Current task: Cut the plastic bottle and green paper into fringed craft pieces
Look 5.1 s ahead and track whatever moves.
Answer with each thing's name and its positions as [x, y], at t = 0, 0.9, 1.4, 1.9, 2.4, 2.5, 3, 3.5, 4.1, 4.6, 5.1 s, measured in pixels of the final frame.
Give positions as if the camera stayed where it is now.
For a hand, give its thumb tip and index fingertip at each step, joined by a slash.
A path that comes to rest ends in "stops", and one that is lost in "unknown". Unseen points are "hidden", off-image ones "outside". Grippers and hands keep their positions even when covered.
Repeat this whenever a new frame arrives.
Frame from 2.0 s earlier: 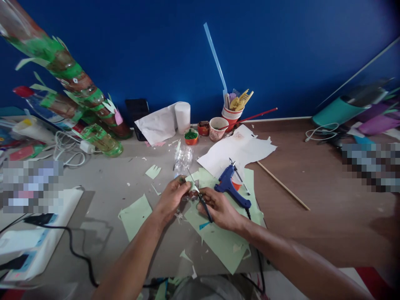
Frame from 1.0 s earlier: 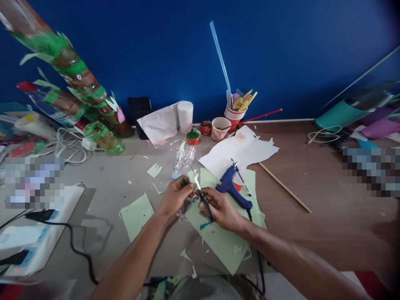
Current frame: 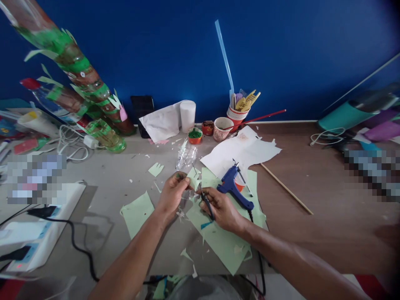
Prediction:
black-handled scissors: [203, 196] [202, 195] [200, 195] [196, 200] [196, 199] [196, 199] [197, 200] [197, 201] [197, 200] stops
small fringed green paper piece: [193, 179] [191, 176] [184, 177] stops
left hand: [190, 178]/[189, 182] [188, 176]/[186, 181] [182, 172]/[180, 175] [176, 170]/[176, 172] [176, 170]/[176, 172] [176, 170]/[176, 172] [179, 171]/[181, 173] [179, 172]/[179, 168] [179, 171]/[176, 167] stops
right hand: [199, 205]/[197, 197] [198, 203]/[196, 196] [196, 206]/[195, 199] [196, 211]/[194, 204] [196, 212]/[193, 206] [196, 213]/[193, 206] [197, 212]/[195, 204] stops

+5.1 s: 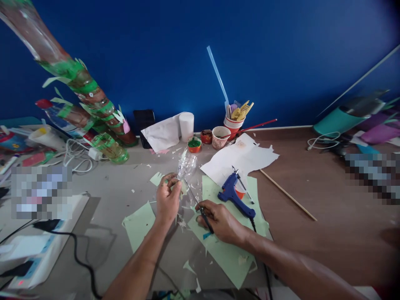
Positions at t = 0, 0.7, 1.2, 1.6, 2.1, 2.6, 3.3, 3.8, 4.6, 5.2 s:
black-handled scissors: [199, 207] [199, 207] [198, 207] [199, 207] [199, 206] [202, 205] [201, 207] [196, 206] [195, 213] [194, 213]
small fringed green paper piece: [183, 187] [184, 187] [186, 189] [188, 189] [187, 189] [175, 182] [163, 175] [159, 174] [159, 179] [157, 179]
left hand: [180, 181]/[176, 177] [181, 181]/[178, 178] [183, 182]/[180, 178] [185, 183]/[181, 178] [185, 183]/[180, 178] [175, 179]/[174, 174] [162, 174]/[157, 175] [156, 172]/[152, 171] [154, 181]/[155, 177] [152, 184]/[154, 180]
right hand: [198, 218]/[197, 213] [199, 220]/[197, 214] [198, 220]/[196, 214] [199, 219]/[196, 213] [198, 218]/[197, 213] [199, 218]/[200, 213] [201, 218]/[200, 208] [202, 220]/[198, 202] [201, 225]/[202, 220] [200, 224]/[202, 219]

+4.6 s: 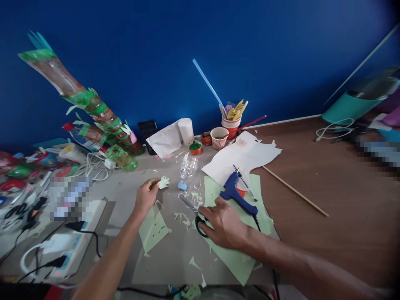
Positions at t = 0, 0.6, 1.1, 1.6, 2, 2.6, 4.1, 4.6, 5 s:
black-handled scissors: [197, 212] [196, 212] [197, 213] [196, 213] [197, 220] [192, 211] [192, 211] [192, 206] [193, 207]
paint-speckled green paper square: [153, 228] [153, 228] [154, 227] [157, 212] [197, 197] [193, 189] [199, 193] [171, 171] [171, 171]
left hand: [159, 184]/[161, 180] [158, 187]/[160, 183] [150, 215]/[151, 206] [158, 212]/[155, 211] [199, 195]/[199, 184] [196, 192]/[197, 183] [189, 187]/[188, 191] [166, 179]/[163, 179] [169, 179]/[166, 179]
right hand: [202, 223]/[205, 219] [202, 222]/[205, 218] [202, 222]/[203, 216] [202, 223]/[201, 215] [201, 219]/[197, 212] [209, 201]/[204, 196] [215, 186]/[222, 196] [199, 216]/[200, 210] [204, 216]/[203, 211]

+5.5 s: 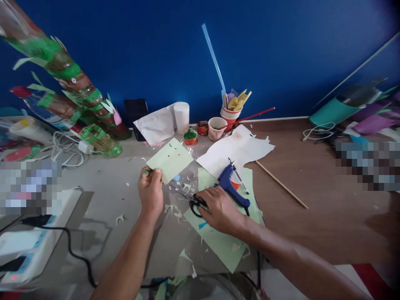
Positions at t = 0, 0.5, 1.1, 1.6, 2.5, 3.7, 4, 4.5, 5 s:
black-handled scissors: [191, 200] [187, 205] [185, 209] [188, 210] [215, 178] [217, 176] [215, 179] [203, 199] [198, 201]
paint-speckled green paper square: [169, 161] [156, 160] [163, 164] [150, 162] [187, 170] [195, 188] [180, 174] [169, 170] [179, 181]
left hand: [161, 168]/[157, 167] [160, 168]/[161, 169] [168, 172]/[167, 173] [159, 168]/[155, 171] [177, 173]/[177, 169] [191, 185]/[193, 179] [177, 173]/[177, 168] [166, 170]/[167, 168] unknown
right hand: [201, 207]/[197, 200] [199, 214]/[195, 207] [193, 218]/[189, 212] [201, 226]/[183, 216] [205, 194]/[206, 182] [206, 189]/[210, 176] [207, 196]/[207, 182] [200, 211]/[198, 197] [199, 212]/[196, 198]

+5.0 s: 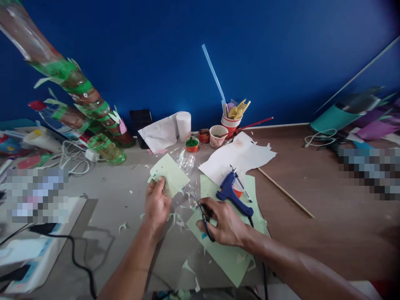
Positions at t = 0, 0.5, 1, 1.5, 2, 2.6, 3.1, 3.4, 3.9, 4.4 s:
black-handled scissors: [201, 210] [216, 197] [215, 197] [216, 194] [214, 195] [213, 195] [212, 194] [211, 194] [210, 199] [210, 198]
paint-speckled green paper square: [182, 189] [192, 200] [188, 201] stops
right hand: [202, 221]/[199, 207] [210, 208]/[210, 195] [210, 208]/[209, 196] [212, 207]/[210, 193] [211, 206]/[209, 193] [210, 206]/[207, 194] [210, 205]/[207, 192] [209, 206]/[206, 193] stops

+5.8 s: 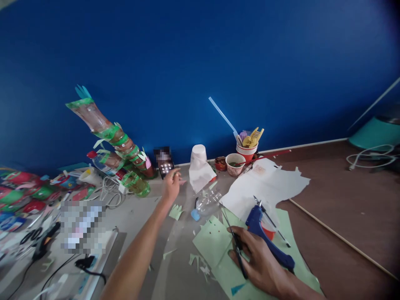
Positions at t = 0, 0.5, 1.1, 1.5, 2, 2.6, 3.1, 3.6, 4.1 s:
left hand: [177, 174]/[180, 168] [167, 178]/[165, 166] [165, 187]/[166, 174] [165, 188]/[167, 175] [164, 182]/[160, 168] [165, 188]/[165, 174] [164, 187]/[164, 173] [165, 188]/[168, 174] [163, 185]/[160, 169]

